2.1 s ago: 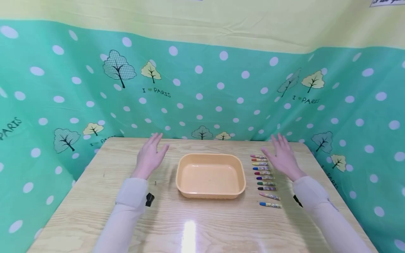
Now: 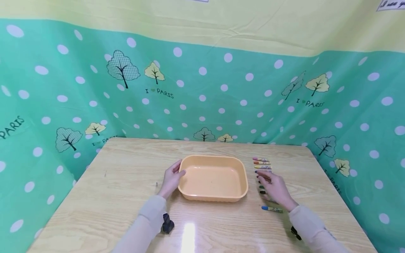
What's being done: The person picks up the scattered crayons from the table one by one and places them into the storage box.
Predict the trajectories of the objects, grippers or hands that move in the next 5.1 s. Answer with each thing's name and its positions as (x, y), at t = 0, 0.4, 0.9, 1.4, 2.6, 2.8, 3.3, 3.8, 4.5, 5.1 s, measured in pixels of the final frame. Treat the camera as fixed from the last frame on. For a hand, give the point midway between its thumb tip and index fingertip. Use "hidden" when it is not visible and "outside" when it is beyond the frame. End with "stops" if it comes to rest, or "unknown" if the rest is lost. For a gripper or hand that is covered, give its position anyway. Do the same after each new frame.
pink crayon: (261, 160) (261, 160) (261, 160) (259, 158) (256, 150) (253, 152) (241, 156) (226, 162) (217, 163) (217, 171)
right hand: (257, 175) (264, 165) (264, 156) (260, 158) (256, 152) (253, 152) (241, 156) (225, 163) (215, 164) (214, 170)

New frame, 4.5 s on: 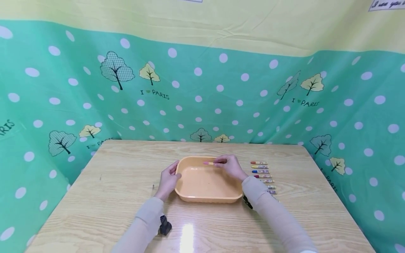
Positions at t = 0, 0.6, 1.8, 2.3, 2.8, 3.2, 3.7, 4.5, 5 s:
orange crayon: (259, 162) (259, 162) (259, 162) (259, 162) (259, 162) (259, 162) (258, 163) (256, 158) (250, 151)
right hand: (211, 164) (211, 171) (215, 158) (240, 151) (257, 156) (259, 159) (257, 162) (255, 159) (247, 151)

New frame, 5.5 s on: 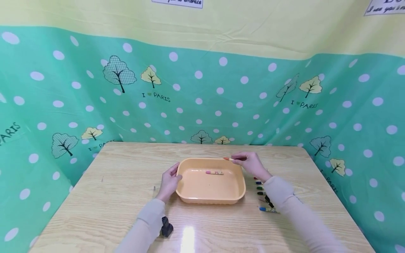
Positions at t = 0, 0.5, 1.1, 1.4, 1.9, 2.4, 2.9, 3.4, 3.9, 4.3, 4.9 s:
orange crayon: (232, 160) (218, 168) (215, 171) (215, 173) stops
right hand: (230, 160) (215, 168) (211, 171) (212, 173) (212, 170) (212, 167) (235, 160) (258, 161) (258, 167) stops

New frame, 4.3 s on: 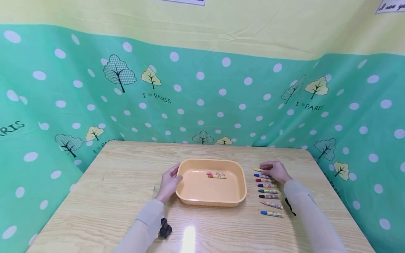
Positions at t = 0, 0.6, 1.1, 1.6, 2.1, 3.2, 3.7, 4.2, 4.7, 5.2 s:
yellow crayon: (261, 170) (262, 170) (258, 163) (241, 164) (226, 169) (216, 176) (216, 182) stops
right hand: (260, 170) (260, 170) (256, 163) (238, 163) (223, 170) (212, 176) (213, 175) (213, 171) (226, 165) (255, 165)

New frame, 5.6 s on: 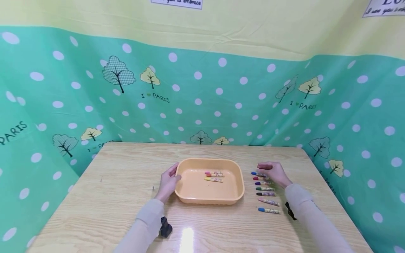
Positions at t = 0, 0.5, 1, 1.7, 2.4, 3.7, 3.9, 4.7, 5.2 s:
blue crayon: (259, 174) (259, 174) (259, 171) (259, 166) (235, 164) (214, 179) (214, 179) stops
right hand: (257, 168) (257, 172) (257, 172) (256, 167) (232, 165) (209, 179) (209, 179) (211, 172) (240, 165)

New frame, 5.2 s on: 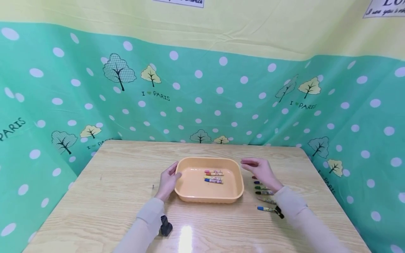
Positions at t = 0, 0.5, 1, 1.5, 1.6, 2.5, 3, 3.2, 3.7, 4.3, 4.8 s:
red crayon: (260, 177) (260, 177) (260, 176) (259, 170) (257, 166) (224, 167) (215, 171) (215, 173) stops
right hand: (240, 164) (260, 174) (259, 176) (258, 170) (256, 167) (223, 169) (212, 172) (212, 173) (212, 170) (221, 166) (252, 170)

